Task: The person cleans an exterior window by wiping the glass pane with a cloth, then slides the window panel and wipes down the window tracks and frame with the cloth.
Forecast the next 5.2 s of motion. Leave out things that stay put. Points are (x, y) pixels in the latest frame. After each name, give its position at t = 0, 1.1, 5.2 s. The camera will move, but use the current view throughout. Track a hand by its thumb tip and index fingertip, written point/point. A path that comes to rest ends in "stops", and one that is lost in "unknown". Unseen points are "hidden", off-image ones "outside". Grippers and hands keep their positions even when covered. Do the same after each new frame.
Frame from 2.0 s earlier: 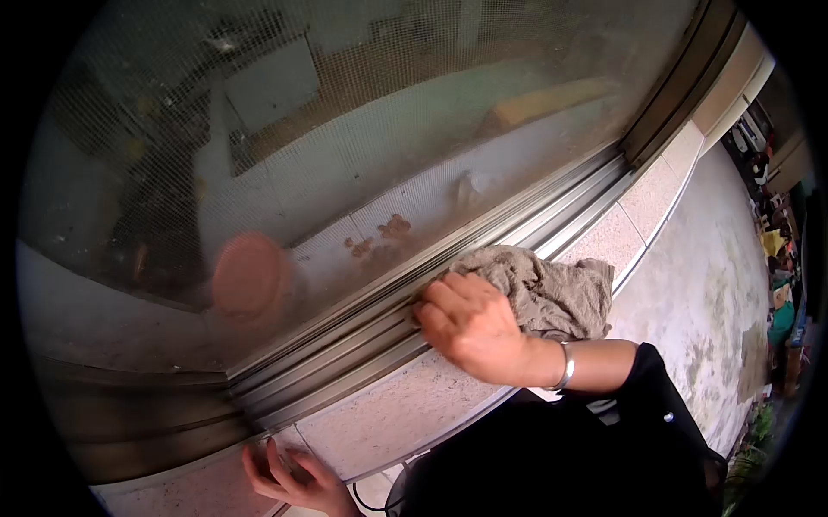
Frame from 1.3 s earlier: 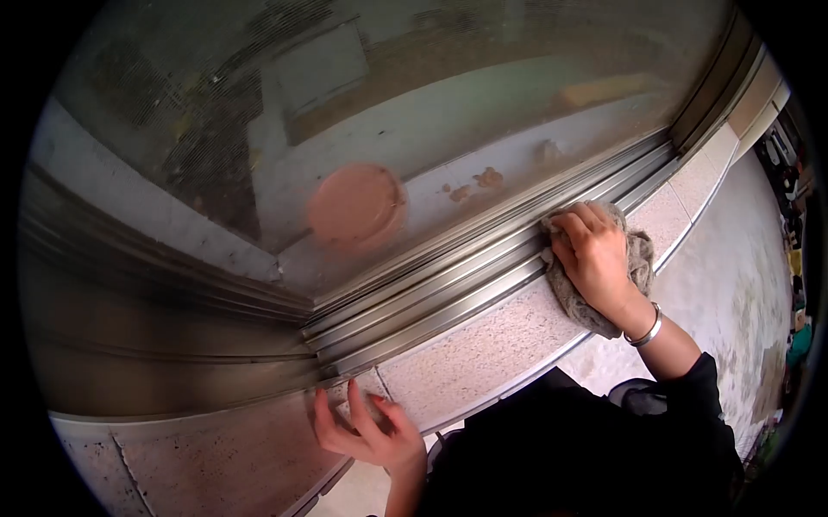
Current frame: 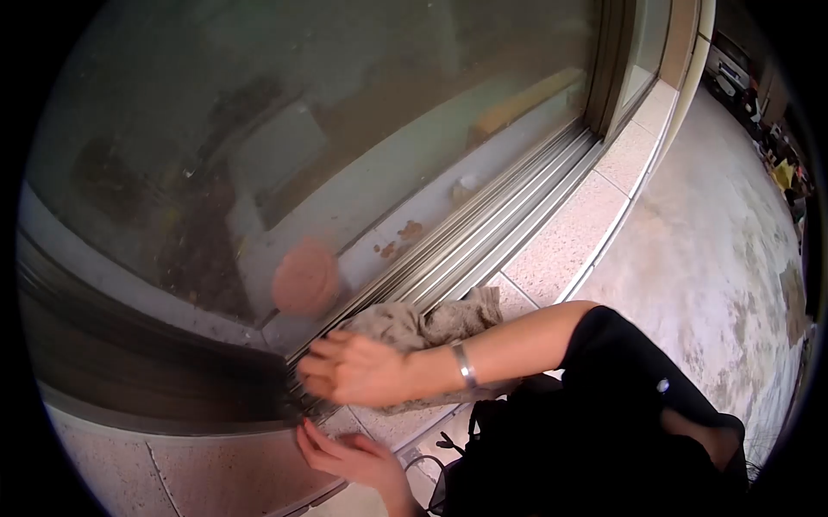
gray-brown cleaning cloth: (417, 328) (597, 189) hidden
left hand: (348, 443)/(306, 421) (362, 423)/(302, 431) unknown
right hand: (334, 391)/(327, 381) (623, 127)/(616, 121) unknown

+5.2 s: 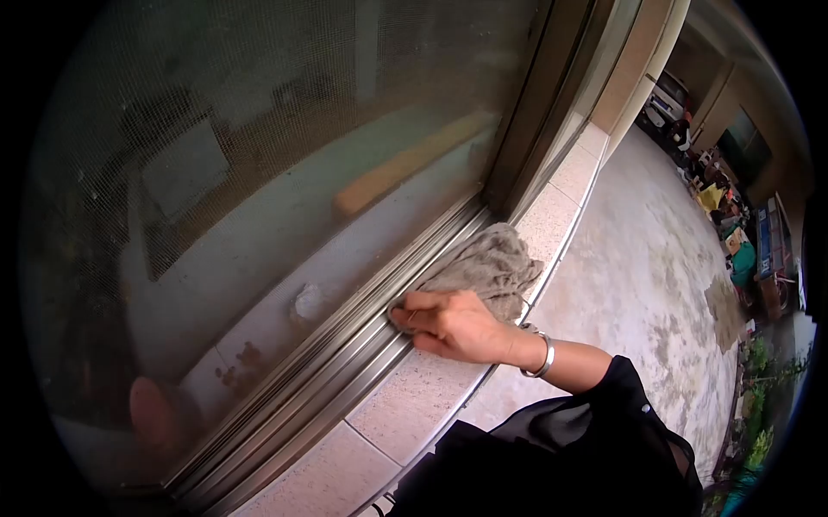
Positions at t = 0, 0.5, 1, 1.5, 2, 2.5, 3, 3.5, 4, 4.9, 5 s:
gray-brown cleaning cloth: hidden (503, 270) (494, 270) (486, 321) (456, 304) (497, 286) (491, 301) (408, 342) (511, 301) (571, 207) (573, 195)

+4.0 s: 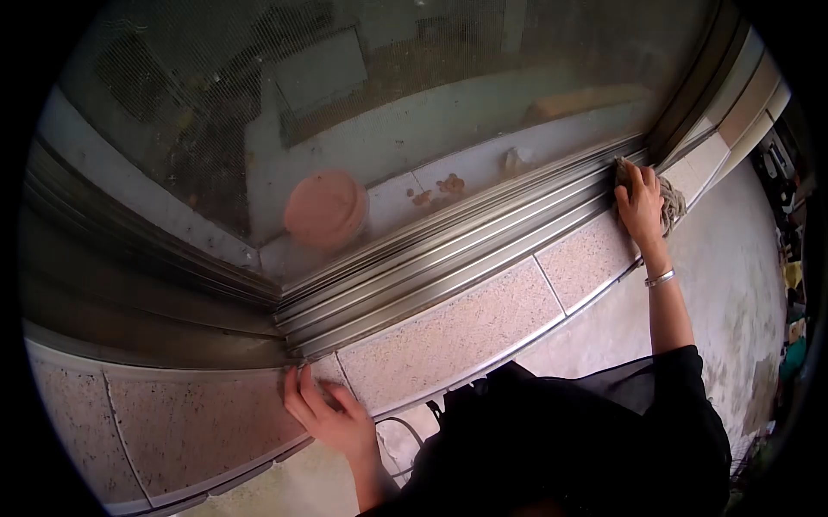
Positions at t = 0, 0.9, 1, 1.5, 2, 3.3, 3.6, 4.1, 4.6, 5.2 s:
gray-brown cleaning cloth: (665, 204) (698, 178) (700, 170) (680, 201) (677, 202) (406, 407) (367, 350) (632, 221) (715, 180) (686, 201)
left hand: (326, 384)/(308, 365) (304, 393)/(298, 375) (306, 395)/(299, 376) (302, 392)/(299, 377) (317, 392)/(306, 380) outside (327, 454)/(316, 444) (312, 381)/(308, 366) (293, 386)/(287, 371) (314, 383)/(300, 368)
right hand: (612, 195)/(616, 168) (688, 183)/(687, 170) (687, 176)/(685, 163) (655, 205)/(655, 193) (645, 194)/(648, 182) (337, 467)/(317, 455) (346, 440)/(323, 423) (630, 248)/(630, 228) (693, 172)/(700, 161) (687, 166)/(686, 154)

